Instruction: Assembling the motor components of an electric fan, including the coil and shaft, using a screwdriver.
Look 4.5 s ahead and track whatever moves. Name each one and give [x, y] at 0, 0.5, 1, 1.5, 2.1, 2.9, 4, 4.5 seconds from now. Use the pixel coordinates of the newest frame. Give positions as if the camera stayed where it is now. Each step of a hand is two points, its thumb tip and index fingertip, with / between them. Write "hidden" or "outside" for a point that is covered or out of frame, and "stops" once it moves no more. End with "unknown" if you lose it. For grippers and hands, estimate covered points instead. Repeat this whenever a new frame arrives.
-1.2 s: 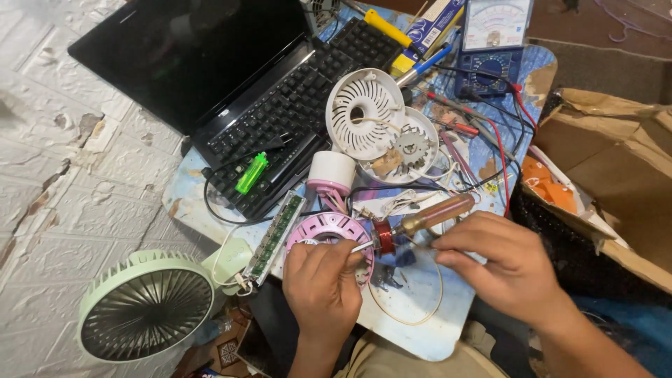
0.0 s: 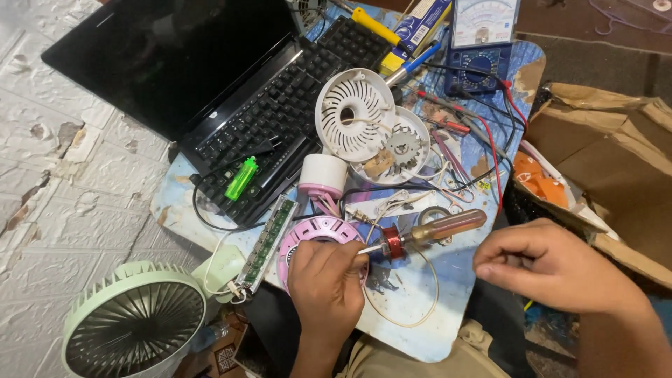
amber-handled screwdriver: [426, 232] [427, 239] [427, 240] [436, 255] [449, 274] [449, 275] [437, 266] [434, 262]
red copper wire coil: [393, 243] [390, 246] [389, 247] [401, 257] [411, 271] [418, 271] [404, 264] [401, 261]
left hand: [357, 253]/[364, 248] [353, 254]/[363, 251] [353, 253]/[362, 250] [356, 262]/[371, 259] [355, 272]/[380, 263] [371, 264]/[385, 264] [359, 264]/[371, 261] [347, 265]/[369, 260]
right hand: [479, 270]/[479, 277] [511, 238]/[502, 234] [488, 218]/[479, 217] [487, 150]/[478, 134] [442, 251]/[406, 238] [441, 214]/[427, 217] [517, 261]/[511, 248] [539, 280]/[521, 268]

